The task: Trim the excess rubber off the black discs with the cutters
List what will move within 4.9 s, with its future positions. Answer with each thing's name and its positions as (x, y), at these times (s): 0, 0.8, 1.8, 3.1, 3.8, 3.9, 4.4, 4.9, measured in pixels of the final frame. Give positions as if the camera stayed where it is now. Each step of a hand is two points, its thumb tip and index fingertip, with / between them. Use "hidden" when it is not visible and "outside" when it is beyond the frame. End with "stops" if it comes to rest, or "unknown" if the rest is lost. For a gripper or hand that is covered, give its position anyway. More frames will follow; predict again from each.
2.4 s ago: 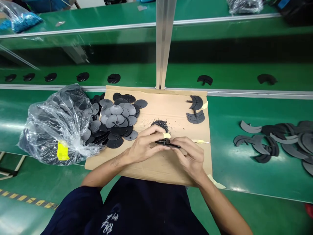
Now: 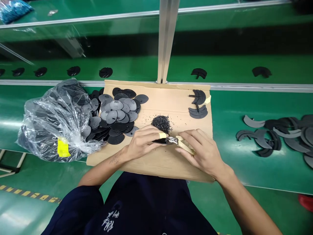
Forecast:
cutters with yellow handles: (180, 143) (185, 141) (183, 141) (183, 142) (194, 140) (195, 140) (196, 143) (202, 151)
black disc with curved piece: (160, 140) (163, 135) (167, 141) (170, 144) (139, 63) (138, 65) (139, 68) (134, 71)
black curved piece with stem: (199, 73) (199, 73) (199, 73) (199, 73) (199, 73) (199, 73) (199, 73) (218, 67)
left hand: (167, 143)/(169, 137) (164, 138)/(165, 134) (163, 140)/(168, 136) (162, 142)/(171, 140) (136, 69)/(144, 65) (135, 72)/(143, 67) (135, 70)/(139, 72) (187, 82)/(188, 81)
right hand: (176, 146)/(176, 134) (179, 142)/(177, 133) (182, 138)/(177, 132) (189, 135)/(181, 136) (194, 144)/(194, 132) (194, 144)/(193, 132) (195, 145)/(193, 135) (203, 150)/(195, 143)

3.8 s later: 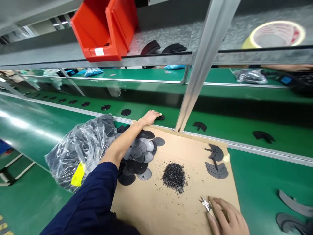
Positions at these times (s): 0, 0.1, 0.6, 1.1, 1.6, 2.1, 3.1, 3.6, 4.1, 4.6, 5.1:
cutters with yellow handles: (209, 209) (211, 210) (211, 214) (218, 229) (219, 214) stops
black disc with curved piece: (160, 117) (158, 118) (159, 120) (156, 124) stops
black disc: (158, 142) (158, 142) (158, 142) (158, 142) (158, 142) (157, 142) (165, 177) (183, 196) (183, 200) (184, 207) (182, 210)
black curved piece with stem: (200, 126) (200, 126) (200, 126) (198, 131) (209, 184) (188, 203) (191, 207) (185, 210) (189, 205) hidden hidden
left hand: (155, 117)/(162, 115) (153, 118)/(160, 116) (154, 118)/(157, 120) (198, 136)/(198, 135) (199, 178)/(199, 180) (155, 144)/(155, 143) (168, 181)/(168, 177) (178, 191)/(184, 179) (179, 194)/(184, 177) (184, 209)/(192, 198) (182, 211)/(193, 202)
right hand: (210, 214)/(208, 195) (210, 215)/(207, 196) (210, 217)/(207, 200) (222, 229)/(211, 214) (211, 210)/(223, 193) (188, 201)/(183, 194) (189, 205)/(183, 197) (183, 200)/(182, 198) (184, 197)/(185, 204) (186, 206)/(179, 200) (186, 209)/(175, 199)

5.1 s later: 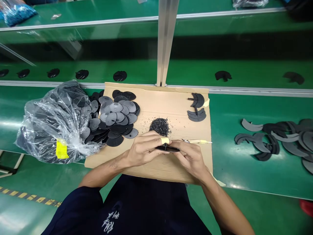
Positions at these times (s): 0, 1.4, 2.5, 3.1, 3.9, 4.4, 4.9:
cutters with yellow handles: (195, 142) (178, 148) (175, 150) (176, 157) (178, 156) (173, 161) (171, 163)
black disc: (167, 148) (160, 144) (165, 142) (167, 143) (167, 143) (167, 145) (163, 146)
left hand: (168, 148)/(176, 140) (165, 148)/(165, 141) (166, 144)/(168, 140) (163, 142)/(163, 140) (164, 146)/(163, 142) (162, 138)/(162, 139) (164, 146)/(168, 143)
right hand: (172, 147)/(162, 142) (174, 150)/(171, 138) (175, 145)/(170, 143) (184, 149)/(173, 147) (180, 149)/(174, 147) (179, 151)/(169, 150) (176, 153)/(168, 152)

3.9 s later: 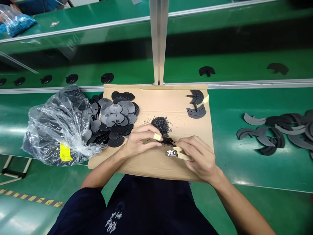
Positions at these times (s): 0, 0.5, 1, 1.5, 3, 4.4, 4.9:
cutters with yellow handles: (178, 153) (173, 158) (172, 160) (173, 166) (181, 148) (194, 146) (191, 148)
black disc: (166, 141) (167, 143) (163, 144) (161, 146) (165, 147) (142, 77) (132, 76)
black curved piece with stem: (206, 70) (206, 70) (206, 70) (206, 70) (206, 70) (206, 70) (227, 75)
left hand: (163, 144)/(162, 140) (161, 136)/(162, 137) (164, 144)/(168, 141) (166, 146)/(169, 142) (163, 148)/(167, 144) (152, 83)/(151, 87) (199, 80)/(198, 81)
right hand: (180, 147)/(173, 144) (179, 149)/(169, 147) (176, 150)/(168, 150) (178, 155)/(169, 154) (186, 141)/(178, 141) (193, 147)/(191, 139) (187, 151)/(192, 144)

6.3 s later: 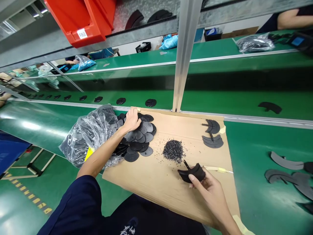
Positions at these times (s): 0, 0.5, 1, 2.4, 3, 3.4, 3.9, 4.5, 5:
cutters with yellow handles: (213, 169) (213, 169) (213, 169) (213, 169) (206, 175) (197, 171) (195, 170) (195, 168) (182, 168)
black disc: (138, 117) (146, 127) (184, 160) (184, 169) (177, 160) (178, 160) (178, 161) (180, 162) (181, 158)
black curved piece with stem: (192, 173) (187, 166) (188, 166) hidden hidden hidden hidden hidden hidden
left hand: (138, 119)/(140, 113) (149, 126)/(149, 122) (177, 154)/(176, 148) (185, 174)/(190, 166) (176, 164)/(178, 157) (178, 165)/(181, 160) (177, 166)/(180, 161) (176, 162)/(180, 160) (175, 159)/(181, 157)
right hand: (189, 171)/(189, 173) (185, 164)/(182, 160) (183, 164)/(180, 161) (185, 172)/(177, 166) (201, 177)/(204, 165) (194, 173)/(192, 161) (189, 173)/(188, 160) (190, 166)/(188, 159) (187, 166)/(180, 162)

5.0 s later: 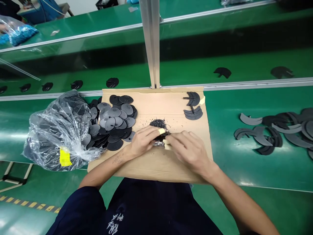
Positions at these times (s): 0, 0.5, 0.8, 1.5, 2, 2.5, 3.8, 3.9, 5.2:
cutters with yellow handles: (166, 144) (177, 143) (177, 145) (185, 142) (185, 140) (184, 142) (194, 136) stops
black disc: (162, 136) (162, 142) (162, 146) (152, 132) (143, 80) (141, 82) (132, 80) stops
black curved piece with stem: (223, 72) (223, 72) (223, 72) (223, 72) (223, 72) (223, 72) (231, 136) (218, 155) (159, 140)
left hand: (160, 137)/(165, 134) (158, 142)/(164, 137) (156, 143)/(164, 139) (147, 131)/(150, 129) (140, 80)/(142, 76) (136, 76)/(139, 77) (201, 129)/(203, 132) (187, 145)/(193, 144) (152, 131)/(148, 134)
right hand: (171, 141)/(164, 139) (177, 141)/(170, 136) (177, 142)/(169, 137) (179, 144)/(177, 136) (184, 144)/(182, 134) (183, 145)/(182, 135) (201, 144)/(213, 131) (195, 146)/(192, 136) (162, 137)/(162, 136)

